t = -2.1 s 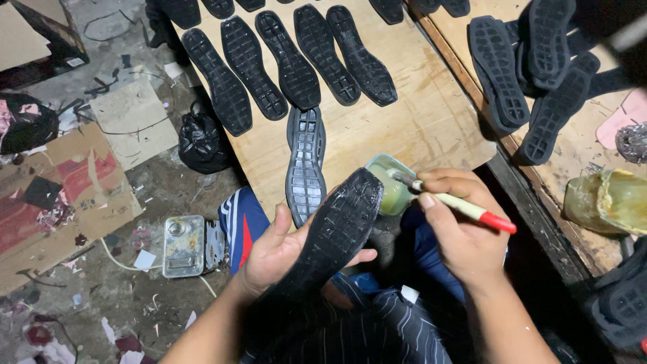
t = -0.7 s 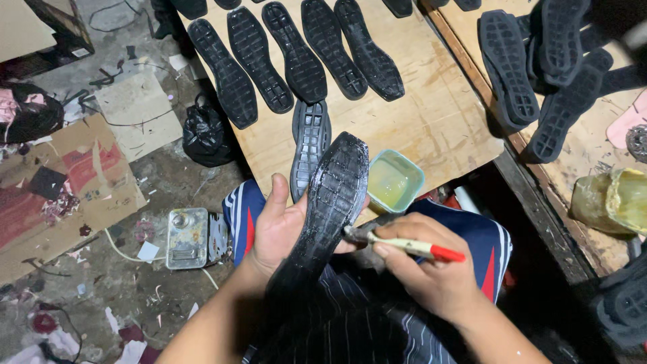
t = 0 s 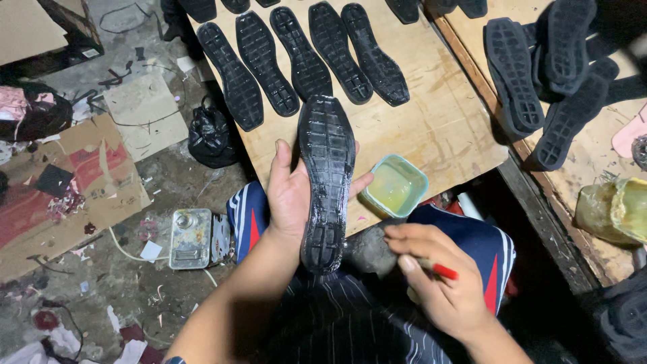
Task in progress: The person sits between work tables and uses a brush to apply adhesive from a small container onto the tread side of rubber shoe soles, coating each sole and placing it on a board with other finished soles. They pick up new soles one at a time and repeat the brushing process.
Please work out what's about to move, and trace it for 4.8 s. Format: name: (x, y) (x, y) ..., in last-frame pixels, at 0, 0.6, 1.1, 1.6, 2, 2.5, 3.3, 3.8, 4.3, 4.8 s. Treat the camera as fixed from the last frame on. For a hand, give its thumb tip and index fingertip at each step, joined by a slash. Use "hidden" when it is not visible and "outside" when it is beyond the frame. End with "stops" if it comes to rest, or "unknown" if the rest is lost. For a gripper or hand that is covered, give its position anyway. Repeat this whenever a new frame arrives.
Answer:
paintbrush with red-tipped cream handle: (423, 263) (393, 236) (454, 143) (459, 88) (455, 96) (450, 79) (439, 95) (475, 183) (450, 227) (458, 227)
black rubber shoe sole: (326, 184) (324, 176) (397, 94) (420, 64) (413, 63) (413, 49) (402, 50) stops
black rubber shoe sole: (315, 168) (315, 168) (315, 168) (315, 168) (315, 168) (315, 168) (315, 168) (315, 168) (313, 167) (309, 199)
left hand: (277, 144)/(331, 126) (306, 169)/(292, 125) (271, 176)/(268, 167) (266, 187)/(260, 178) (268, 188)/(261, 178) (270, 189)/(261, 177) (273, 187)/(263, 175) (286, 188)/(271, 173) (326, 221)/(306, 187) (298, 243)/(294, 219)
right hand: (403, 264)/(395, 252) (360, 269)/(388, 207) (439, 143)/(429, 143) (429, 95)/(466, 76) (429, 108)/(460, 89) (430, 98)/(457, 69) (418, 106)/(451, 75) (484, 180)/(466, 172) (446, 225)/(438, 218) (450, 227)/(442, 214)

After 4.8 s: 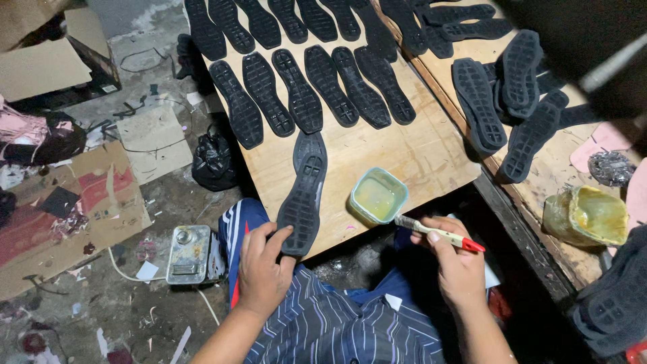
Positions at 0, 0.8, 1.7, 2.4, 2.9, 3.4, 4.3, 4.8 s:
paintbrush with red-tipped cream handle: (440, 235) (406, 192) (434, 224) (403, 224) (428, 206) (425, 209) (408, 227) (423, 191)
black rubber shoe sole: (302, 205) (256, 276) (306, 259) (332, 255) (326, 256) (316, 254) (309, 259) (310, 258)
left hand: (292, 251)/(288, 227) (210, 216)/(239, 217) (287, 235)/(321, 219) (329, 255)/(343, 200) (323, 253)/(338, 202) (309, 247)/(334, 197) (303, 257)/(332, 206) (307, 251)/(327, 212)
right hand: (433, 234)/(426, 223) (398, 197)/(404, 187) (441, 215)/(433, 216) (393, 226)/(399, 214) (413, 204)/(423, 195) (410, 213)/(415, 202) (393, 233)/(396, 220) (409, 192)/(411, 185)

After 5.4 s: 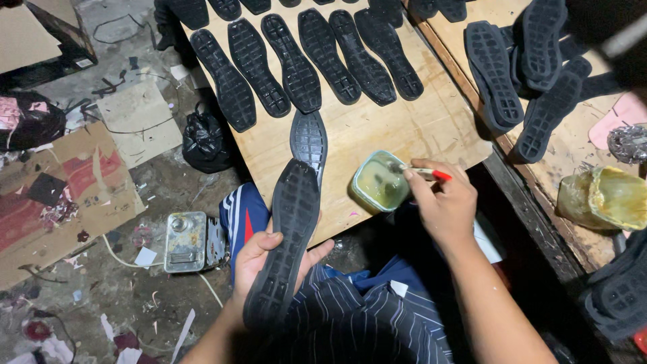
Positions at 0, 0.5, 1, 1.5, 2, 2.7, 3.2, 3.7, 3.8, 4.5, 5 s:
paintbrush with red-tipped cream handle: (421, 173) (426, 212) (413, 224) (394, 248) (413, 220) (406, 259) (392, 260) (387, 289) (396, 298) (386, 288) (439, 242)
black rubber shoe sole: (286, 243) (316, 241) (317, 243) (317, 234) (328, 218) (327, 205) (341, 186) (316, 162) (312, 158) (322, 156) (313, 167)
left hand: (276, 236)/(297, 196) (304, 243)/(330, 195) (303, 248)/(332, 196) (298, 231)/(327, 193) (307, 241)/(332, 187) (307, 227)/(333, 172) (319, 210)/(343, 147) (303, 181)/(312, 128) (299, 179)/(307, 121) (310, 174)/(315, 122) (296, 177)/(306, 133)
right hand: (408, 176)/(414, 168) (429, 212)/(424, 202) (405, 227)/(411, 214) (388, 255)/(387, 241) (399, 229)/(412, 213) (391, 269)/(392, 252) (377, 268)/(383, 251) (375, 298)/(379, 277) (374, 300)/(379, 281) (376, 301)/(372, 284) (418, 249)/(419, 235)

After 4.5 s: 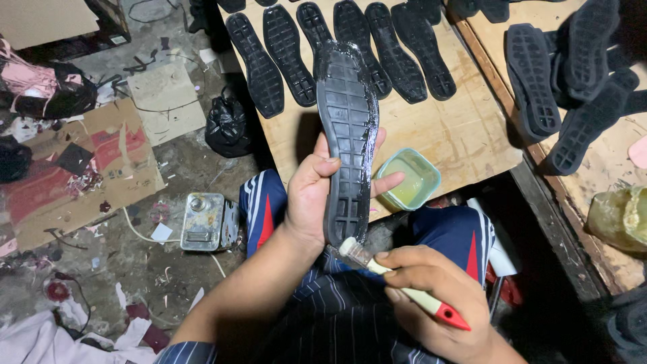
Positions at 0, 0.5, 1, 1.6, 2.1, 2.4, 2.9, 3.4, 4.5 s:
paintbrush with red-tipped cream handle: (402, 284) (461, 244) (429, 182) (429, 229) (409, 263) (411, 255) (420, 231) (416, 246) (421, 183)
black rubber shoe sole: (350, 147) (339, 157) (327, 183) (355, 171) (351, 166) (367, 183) (375, 209) (360, 231) (315, 209)
left hand: (336, 164)/(346, 112) (321, 165)/(335, 122) (295, 174)/(328, 148) (324, 160)/(358, 135) (318, 152)/(354, 127) (319, 160)/(370, 138) (312, 173)/(389, 166) (303, 192)/(374, 186) (219, 222)/(314, 174)
right hand: (391, 295)/(389, 278) (438, 248)/(441, 235) (416, 182)/(425, 175) (433, 229)/(433, 216) (403, 267)/(406, 255) (406, 262)/(409, 250) (411, 245)/(414, 233) (408, 250)/(411, 235) (408, 185)/(417, 178)

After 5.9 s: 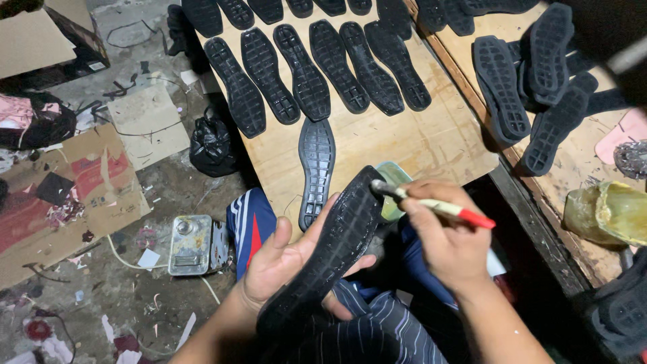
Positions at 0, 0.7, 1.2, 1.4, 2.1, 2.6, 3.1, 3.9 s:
paintbrush with red-tipped cream handle: (433, 204) (380, 256) (364, 295) (368, 267) (394, 287) (406, 254) (403, 194) (406, 271)
black rubber shoe sole: (329, 251) (332, 223) (319, 189) (325, 185) (311, 174) (323, 192) (301, 185) (307, 162)
left hand: (280, 216)/(341, 200) (290, 183)/(343, 169) (269, 156)/(325, 141) (277, 154)/(330, 139) (259, 146)/(317, 121) (271, 157)/(330, 139) (253, 162)/(302, 147) (266, 154)/(314, 122)
right hand: (407, 211)/(411, 200) (352, 261)/(353, 248) (354, 295)/(348, 277) (348, 274)/(351, 258) (371, 291)/(372, 279) (381, 255)/(384, 241) (390, 199)/(396, 189) (395, 284)/(398, 269)

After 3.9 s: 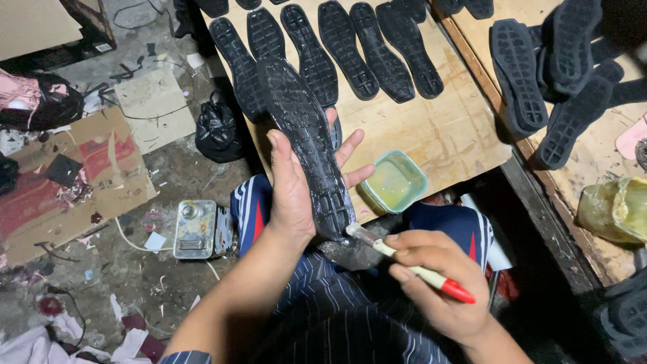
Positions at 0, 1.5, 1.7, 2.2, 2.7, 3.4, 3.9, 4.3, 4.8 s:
paintbrush with red-tipped cream handle: (409, 263) (412, 259) (393, 273) (382, 264) (444, 186) (466, 163) (420, 196) (419, 231) (383, 234)
black rubber shoe sole: (311, 149) (308, 171) (288, 158) (289, 157) (338, 204) (339, 231) (332, 221) (309, 190) (305, 160)
left hand: (269, 139)/(320, 108) (260, 155)/(325, 119) (253, 154)/(296, 110) (248, 149)/(292, 108) (295, 184)/(360, 174) (301, 210)/(368, 212) (287, 189)/(358, 195) (270, 157)/(313, 138) (274, 147)/(302, 117)
right hand: (398, 275)/(401, 260) (402, 266)/(404, 251) (383, 279)/(385, 269) (378, 270)/(377, 255) (419, 196)/(427, 185) (449, 158)/(457, 149) (402, 206)/(405, 193) (405, 233)/(397, 212) (353, 268)/(382, 197)

